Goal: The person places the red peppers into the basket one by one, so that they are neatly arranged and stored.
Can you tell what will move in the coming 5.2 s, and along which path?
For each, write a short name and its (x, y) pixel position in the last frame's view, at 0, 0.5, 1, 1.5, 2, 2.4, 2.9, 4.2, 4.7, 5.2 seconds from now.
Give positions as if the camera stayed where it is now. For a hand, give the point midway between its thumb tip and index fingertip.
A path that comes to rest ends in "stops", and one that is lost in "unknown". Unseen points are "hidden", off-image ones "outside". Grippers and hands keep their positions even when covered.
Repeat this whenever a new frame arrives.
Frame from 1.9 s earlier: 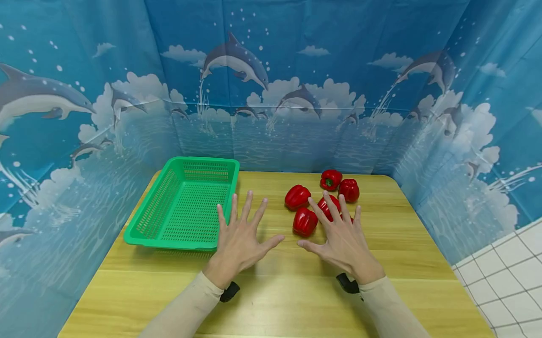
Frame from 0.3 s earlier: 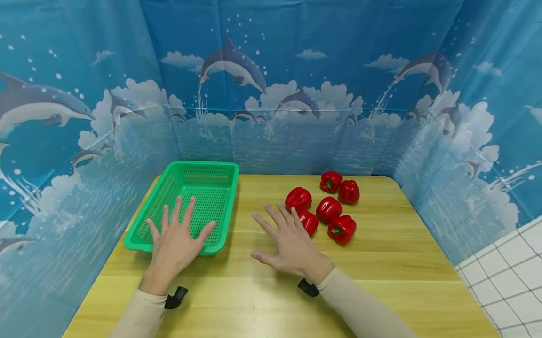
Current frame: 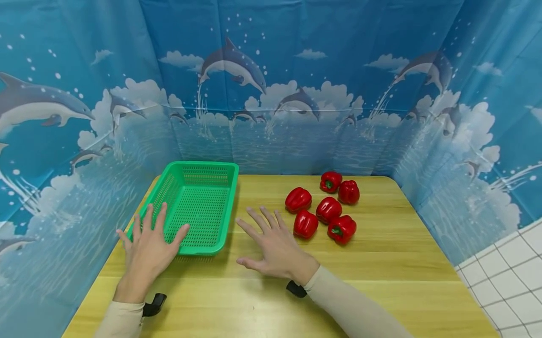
green plastic basket: (188, 207) (192, 207) (206, 207) (223, 208) (239, 208) (248, 208) (253, 208) stops
left hand: (186, 213) (169, 218) (181, 219) (199, 221) (216, 218) (227, 217) stops
right hand: (245, 239) (229, 248) (243, 244) (263, 244) (279, 245) (289, 247) (294, 249) (295, 248) (302, 234) (312, 221)

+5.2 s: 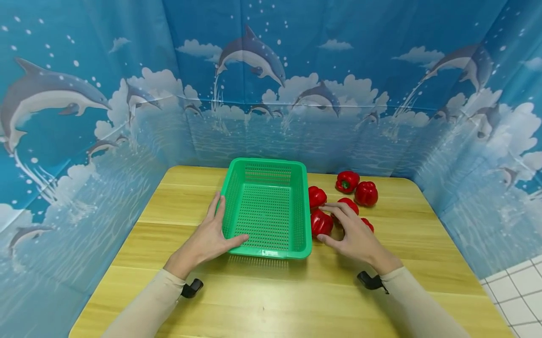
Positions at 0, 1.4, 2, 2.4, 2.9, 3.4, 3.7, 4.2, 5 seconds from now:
red bell pepper: (321, 223) (321, 223) (321, 220) (322, 214) (323, 198) (311, 182) (298, 177) (274, 171) (255, 179)
right hand: (327, 223) (325, 223) (326, 222) (329, 216) (330, 199) (319, 185) (305, 179) (281, 175) (263, 183)

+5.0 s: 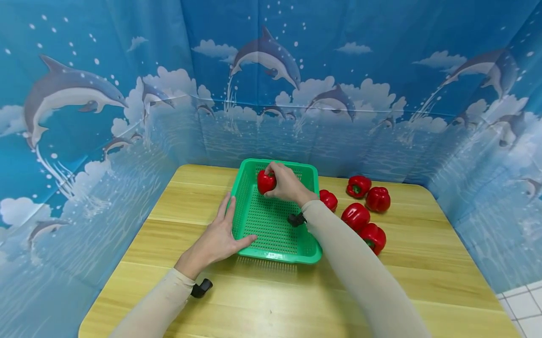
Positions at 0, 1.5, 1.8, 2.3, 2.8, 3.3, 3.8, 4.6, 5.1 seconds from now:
right hand: (273, 185) (272, 181) (277, 179) (293, 181) (324, 182) (339, 191) (335, 198) stops

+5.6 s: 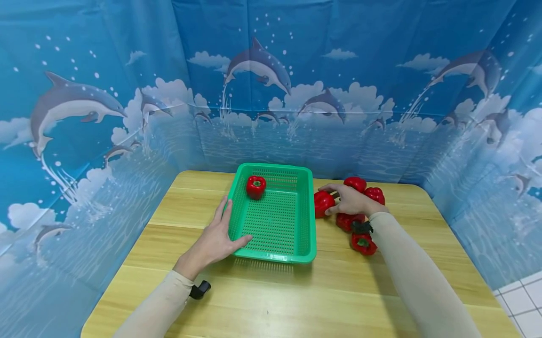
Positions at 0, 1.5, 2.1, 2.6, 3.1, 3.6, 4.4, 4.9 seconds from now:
red bell pepper: (324, 204) (329, 193) (330, 187) (328, 182) (320, 180) (310, 180) (289, 185) (280, 188)
right hand: (330, 201) (338, 191) (339, 184) (337, 179) (331, 176) (320, 178) (297, 181) (287, 186)

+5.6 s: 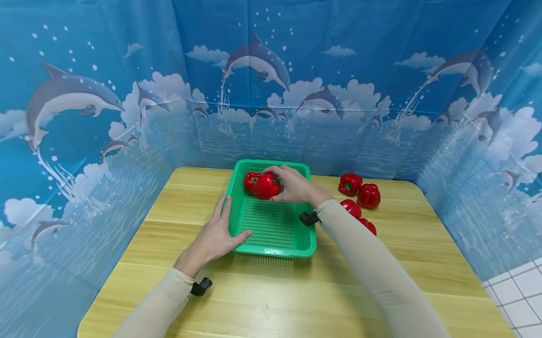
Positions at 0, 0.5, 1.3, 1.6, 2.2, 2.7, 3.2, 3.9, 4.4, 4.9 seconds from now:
red bell pepper: (266, 187) (258, 192) (251, 194) stops
right hand: (274, 186) (265, 192) (262, 194) (260, 193) (263, 193) (269, 189) (274, 189) (283, 192) (292, 194) (299, 196)

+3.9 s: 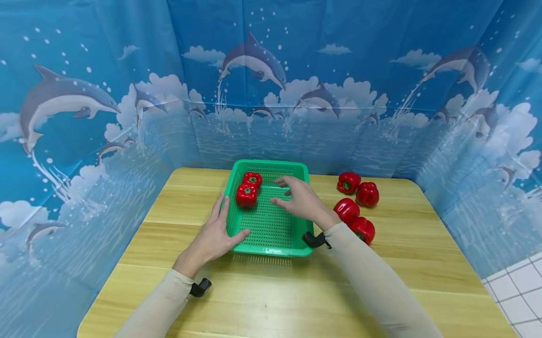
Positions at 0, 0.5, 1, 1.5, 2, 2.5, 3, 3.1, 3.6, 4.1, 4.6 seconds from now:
right hand: (280, 191) (289, 193) (297, 195) (307, 198) (319, 199) (334, 199) (343, 200) (344, 199) (348, 200) (352, 204) (348, 206)

